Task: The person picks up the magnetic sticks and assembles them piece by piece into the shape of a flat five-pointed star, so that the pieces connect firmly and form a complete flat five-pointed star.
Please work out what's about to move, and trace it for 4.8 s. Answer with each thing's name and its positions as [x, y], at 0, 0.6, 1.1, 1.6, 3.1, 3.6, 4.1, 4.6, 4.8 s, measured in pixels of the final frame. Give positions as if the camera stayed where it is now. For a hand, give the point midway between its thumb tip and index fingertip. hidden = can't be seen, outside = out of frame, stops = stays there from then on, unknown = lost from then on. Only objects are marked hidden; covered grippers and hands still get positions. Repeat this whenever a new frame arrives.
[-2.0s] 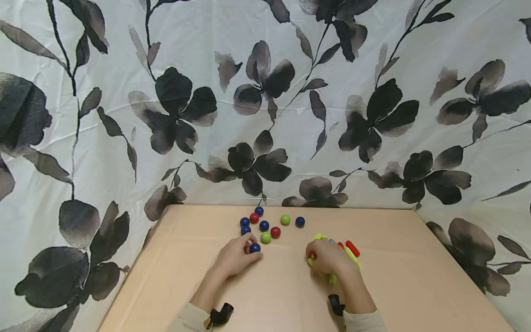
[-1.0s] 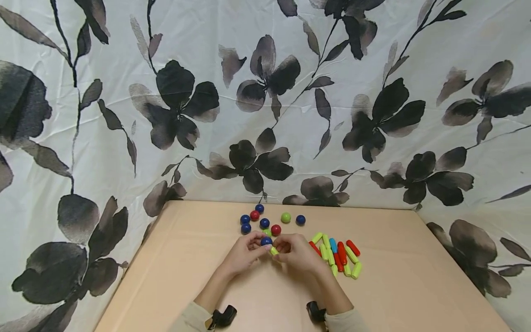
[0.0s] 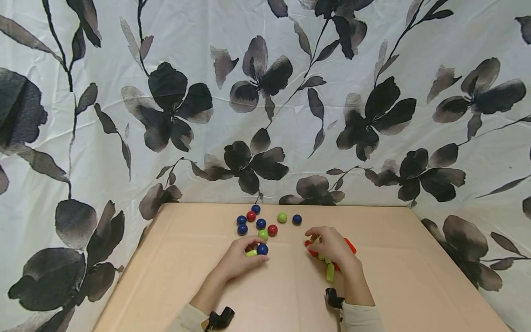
dark blue magnetic ball: [262, 249] [258, 254] [255, 254] [251, 254] [244, 253] stops
red magnetic stick: [310, 247] [298, 251] [273, 255] [264, 255] [255, 250] stops
red magnetic ball: [272, 231] [272, 231] [272, 231] [272, 231] [272, 231] [273, 231] [278, 238] [272, 250] [271, 250]
right hand: [305, 244] [297, 254] [271, 259] [265, 260] [269, 238] [271, 232] [272, 241] [266, 253] [266, 254]

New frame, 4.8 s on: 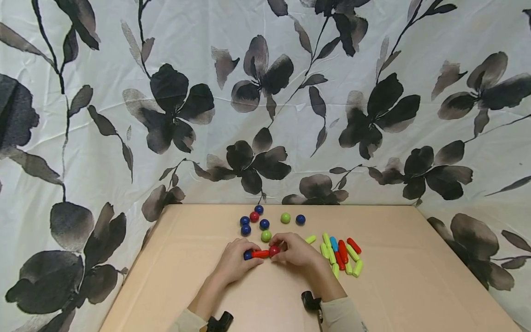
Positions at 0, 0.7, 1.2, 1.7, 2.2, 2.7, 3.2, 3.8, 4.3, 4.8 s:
lime green magnetic stick: [310, 240] [310, 240] [310, 240] [310, 240] [310, 240] [308, 240] [304, 245] [286, 246] [283, 250] [283, 251]
right hand: [268, 255] [268, 256] [268, 257] [275, 250] [305, 232] [305, 242] [301, 247] [283, 249] [278, 253] [279, 255]

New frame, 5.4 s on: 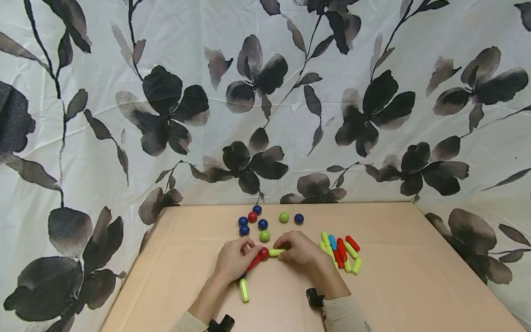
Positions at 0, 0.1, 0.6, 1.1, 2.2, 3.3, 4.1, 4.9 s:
dark blue magnetic ball: hidden hidden [231, 284] [229, 284] [229, 284] [231, 283] [242, 292] [242, 292]
lime green magnetic stick: [244, 290] [243, 291] [236, 298] [238, 296] [239, 297] [242, 295] [257, 302] [256, 302]
red magnetic stick: [254, 263] [253, 264] hidden hidden hidden hidden [244, 278] [243, 279]
red magnetic ball: [263, 254] [262, 254] [249, 254] stops
lime green magnetic stick: [277, 253] [276, 253] [264, 251] [258, 247] [258, 248] stops
lime green magnetic ball: [265, 236] [265, 236] [265, 236] [265, 236] [270, 243] stops
right hand: [274, 256] [273, 255] [265, 253] [264, 243] [266, 245] [267, 251] [270, 246] [318, 224]

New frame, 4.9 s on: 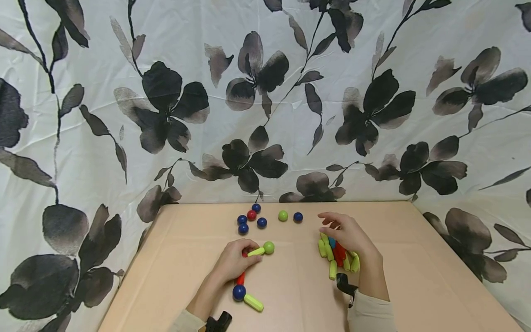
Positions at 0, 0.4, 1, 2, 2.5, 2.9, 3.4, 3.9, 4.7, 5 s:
dark blue magnetic ball: [239, 292] [240, 292] [240, 292] [239, 292] [239, 292] [246, 300] [243, 307] stops
lime green magnetic stick: [254, 302] [254, 302] [254, 302] [254, 302] [254, 303] [264, 308] [262, 310] stops
red magnetic stick: [241, 279] [241, 278] [241, 278] [242, 278] [242, 279] [245, 283] [239, 289] stops
lime green magnetic ball: [269, 247] [269, 248] [269, 247] [269, 247] [268, 247] [266, 247] [255, 249] stops
lime green magnetic stick: [322, 248] [322, 248] [317, 246] [290, 241] [280, 246] [276, 248] [267, 249] stops
right hand: [317, 225] [319, 242] [313, 248] [286, 245] [278, 250] [274, 250] [268, 251] [269, 239] [290, 218] [290, 220]

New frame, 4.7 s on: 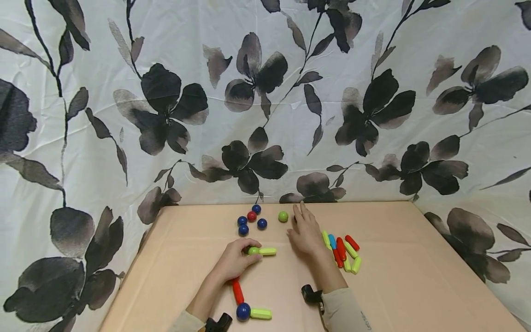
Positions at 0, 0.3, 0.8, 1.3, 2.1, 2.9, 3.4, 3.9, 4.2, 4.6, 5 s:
lime green magnetic ball: [254, 252] [254, 252] [254, 252] [253, 251] [251, 252] [243, 251] stops
lime green magnetic stick: [268, 252] [268, 251] [268, 252] [268, 251] [265, 253] [256, 248] stops
dark blue magnetic ball: hidden hidden [300, 222] [286, 246] [278, 253] [269, 245] stops
lime green magnetic stick: [326, 239] [326, 239] [326, 239] [326, 239] [326, 239] [320, 237] [317, 236] [316, 231] [312, 224] [286, 240] [280, 246]
lime green magnetic stick: [329, 254] [329, 254] [329, 254] [329, 254] [329, 254] [329, 254] [329, 254] [321, 253] [302, 276] stops
right hand: [290, 219] [290, 221] [298, 223] [282, 249] [274, 256] [319, 231] [316, 238] [313, 231] [307, 225] [284, 243] [279, 249]

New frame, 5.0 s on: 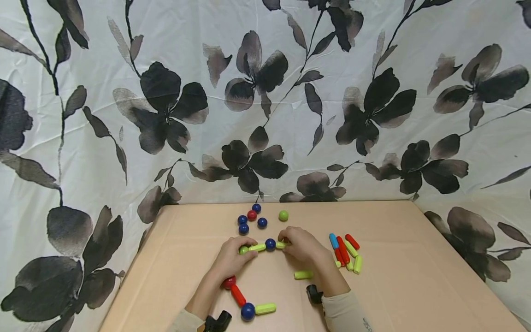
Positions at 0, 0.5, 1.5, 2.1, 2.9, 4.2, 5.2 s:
dark blue magnetic ball: [248, 312] [251, 311] [262, 321] [262, 321] [259, 324] stops
lime green magnetic stick: [265, 309] [269, 307] [277, 311] [276, 310] [275, 314] [275, 314] [279, 310]
red magnetic stick: [238, 296] [241, 296] [247, 310] [247, 310] [244, 312] [245, 313] hidden
red magnetic ball: [230, 282] [230, 283] [233, 300] [232, 299] [230, 302] [230, 302] [229, 290]
lime green magnetic ball: [244, 250] [242, 249] hidden hidden hidden hidden [240, 261]
dark blue magnetic ball: [270, 244] [268, 243] [261, 248] [260, 247] [260, 250] [259, 250] [267, 248]
lime green magnetic stick: [280, 245] [276, 248] [273, 254] [273, 254] [272, 257] [270, 259] [276, 262]
dark blue magnetic ball: [262, 222] [262, 222] [262, 222] [263, 222] [283, 242] [282, 268] [286, 271]
left hand: [256, 250] [254, 247] [258, 250] [258, 250] [257, 252] [257, 252] [273, 319]
right hand: [280, 248] [273, 251] [270, 240] [258, 226] [278, 245] [276, 269] [273, 263]

